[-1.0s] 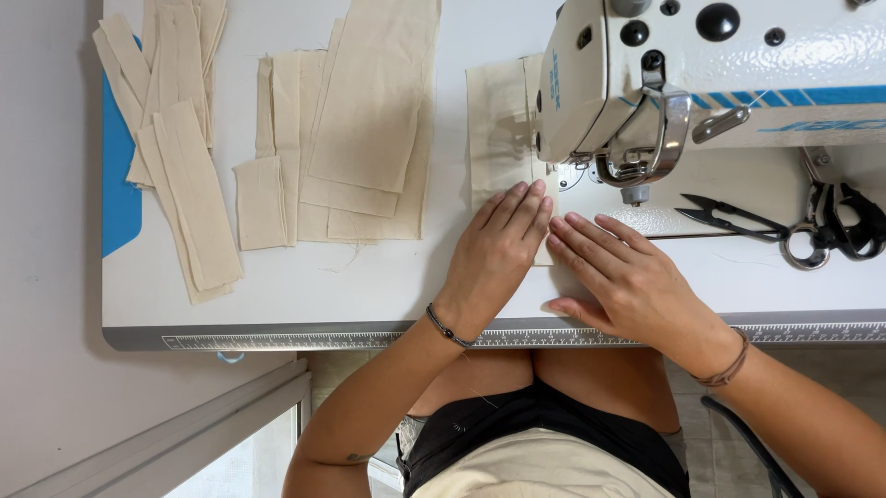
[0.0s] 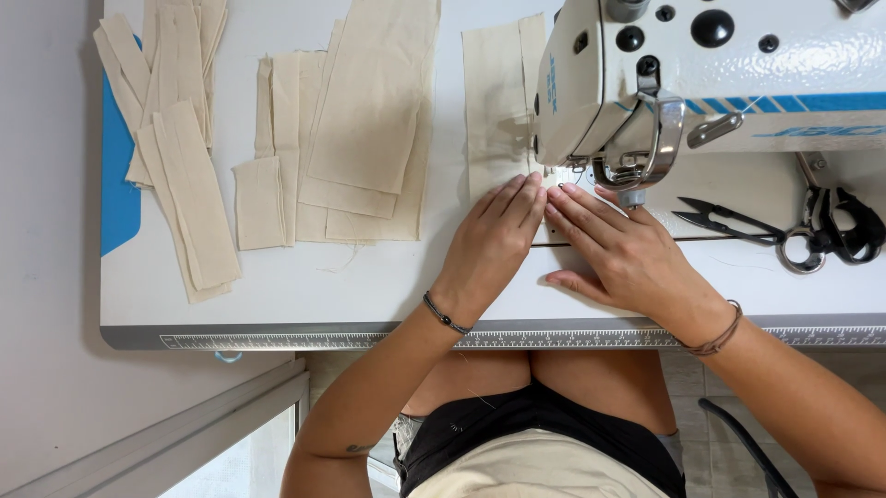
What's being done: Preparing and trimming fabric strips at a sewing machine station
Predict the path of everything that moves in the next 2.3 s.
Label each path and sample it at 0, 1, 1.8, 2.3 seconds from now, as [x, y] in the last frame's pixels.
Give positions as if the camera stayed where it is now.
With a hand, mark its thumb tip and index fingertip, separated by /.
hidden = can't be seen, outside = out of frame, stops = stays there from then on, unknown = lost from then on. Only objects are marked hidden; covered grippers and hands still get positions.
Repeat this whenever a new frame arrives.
folded cream fabric piece: [505, 122] [505, 62] [503, 70] [505, 74]
left hand: [536, 212]/[545, 187] [546, 200]/[537, 167] [547, 197]/[534, 164] [539, 192]/[539, 162]
right hand: [543, 276]/[546, 211] outside/[874, 270] outside [806, 266]/[819, 235]

